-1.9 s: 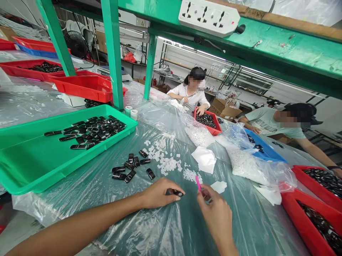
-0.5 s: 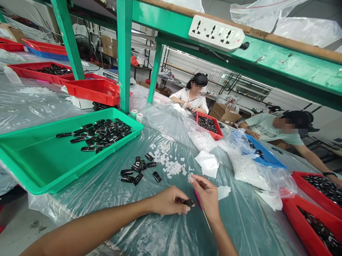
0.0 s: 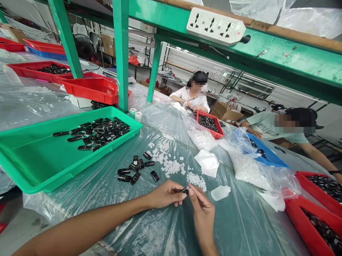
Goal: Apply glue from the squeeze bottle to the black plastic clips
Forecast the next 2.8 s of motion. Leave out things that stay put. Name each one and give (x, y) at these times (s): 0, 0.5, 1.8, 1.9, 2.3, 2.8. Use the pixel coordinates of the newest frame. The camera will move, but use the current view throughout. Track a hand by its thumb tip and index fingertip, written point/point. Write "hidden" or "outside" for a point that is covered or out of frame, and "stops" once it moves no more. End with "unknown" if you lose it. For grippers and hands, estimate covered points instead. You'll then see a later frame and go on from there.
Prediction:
left hand: (188, 196)/(187, 204) (187, 194)/(182, 204) (188, 195)/(191, 196) (188, 195)/(191, 197) (189, 193)/(191, 199) (189, 196)/(185, 205)
right hand: (191, 193)/(188, 185) (190, 194)/(187, 182) (198, 184)/(195, 186) (197, 184)/(195, 186) (198, 184)/(196, 186) (191, 194)/(191, 196)

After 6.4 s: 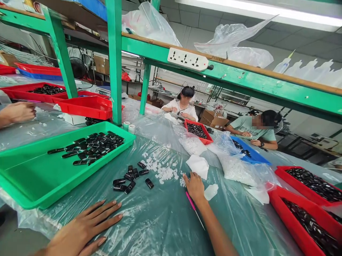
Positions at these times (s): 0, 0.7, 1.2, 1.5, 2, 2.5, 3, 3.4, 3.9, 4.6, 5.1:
black plastic clip: (150, 183) (150, 183) (150, 183) (150, 183) (150, 184) (167, 178) (172, 178) (166, 174) (162, 165) (163, 167) (141, 165)
left hand: (105, 234)/(125, 218) (107, 234)/(122, 216) (108, 233)/(122, 216) (109, 233)/(124, 214) (145, 188)/(153, 183) (168, 174)/(172, 178) (173, 173)/(177, 177) (170, 174)/(171, 173) (161, 167)/(159, 164) (163, 165)/(162, 164) (145, 167)/(146, 165)
right hand: (185, 175)/(189, 174) (184, 168)/(186, 165) (180, 171)/(181, 169) (183, 176)/(181, 182) (185, 185)/(182, 182) (191, 197)/(187, 196) (191, 200)/(186, 199) (191, 201)/(185, 198) (190, 202)/(185, 197) stops

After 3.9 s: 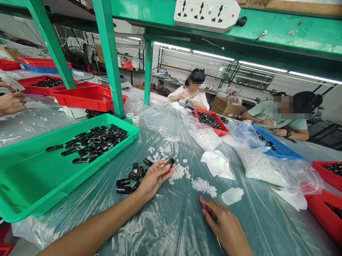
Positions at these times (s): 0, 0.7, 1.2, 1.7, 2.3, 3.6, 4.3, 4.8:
black plastic clip: (170, 163) (171, 166) (146, 164) (122, 184) (147, 181) (177, 165) (174, 164) (171, 166)
left hand: (169, 167)/(167, 163) (171, 166)/(170, 163) (149, 167)/(151, 164) (119, 188)/(128, 184) (153, 183)/(157, 184) (181, 172)/(180, 162) (180, 170)/(176, 156) (178, 171)/(174, 161)
right hand: (207, 209)/(199, 201) (205, 209)/(200, 199) (206, 211)/(199, 200) (205, 211)/(200, 200) (206, 211)/(199, 200) (208, 210)/(200, 200) (207, 210)/(200, 199) (212, 215)/(202, 204)

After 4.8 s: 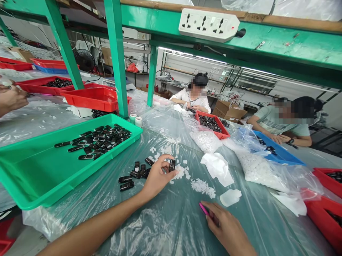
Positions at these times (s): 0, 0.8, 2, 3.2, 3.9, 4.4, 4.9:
translucent squeeze bottle: (230, 198) (229, 195) (219, 198) (213, 209) (212, 211) stops
black plastic clip: (172, 166) hidden (186, 198) (186, 203) (186, 203) stops
left hand: (178, 170)/(174, 160) (186, 192)/(180, 189) (192, 207)/(195, 199) (190, 210)/(197, 204) (189, 210)/(196, 204) (190, 213)/(193, 206) (189, 211)/(192, 209)
right hand: (210, 215)/(200, 204) (231, 203)/(233, 201) (227, 197)/(218, 199) (212, 207)/(211, 204) (211, 209)/(211, 205) (210, 211)/(211, 207) (209, 213)/(210, 207)

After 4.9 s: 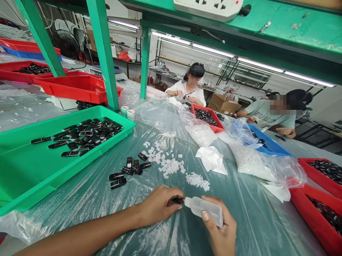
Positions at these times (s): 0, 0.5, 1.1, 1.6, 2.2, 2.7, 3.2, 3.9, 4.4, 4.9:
translucent squeeze bottle: (206, 209) (208, 207) (211, 203) (207, 208) (207, 210) (206, 210) (208, 209) (206, 209) (207, 212) (209, 202)
right hand: (204, 209)/(204, 201) (208, 204)/(206, 199) (215, 200)/(208, 195) (207, 207)/(206, 200) (205, 209)/(206, 202) (206, 210)/(205, 202) (207, 209)/(207, 202) (206, 210)/(205, 202) (204, 210)/(206, 206) (217, 197)/(205, 195)

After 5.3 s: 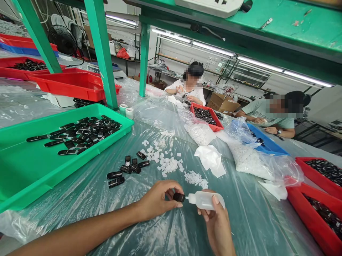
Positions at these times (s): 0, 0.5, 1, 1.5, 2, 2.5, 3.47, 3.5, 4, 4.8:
translucent squeeze bottle: (207, 201) (206, 209) (208, 204) (215, 194) (226, 191) (224, 194) stops
pink-handled awl: hidden hidden hidden (200, 203) (200, 203) (211, 213) (218, 213) (218, 213) (211, 219) (221, 223)
black plastic clip: (179, 197) (179, 198) (179, 197) (179, 197) (179, 196) (179, 197) (179, 203) stops
left hand: (184, 206)/(185, 198) (184, 207)/(183, 200) (184, 205)/(185, 197) (182, 204)/(185, 199) (183, 203)/(186, 197) (183, 203)/(186, 198) (184, 210)/(191, 209) stops
right hand: (214, 195)/(203, 193) (204, 208)/(206, 199) (211, 201)/(204, 196) (224, 196)/(213, 191) (218, 189)/(220, 184) (215, 210)/(218, 211) (212, 214)/(212, 209) (211, 214)/(212, 209) (205, 219)/(203, 214) (214, 220)/(214, 216)

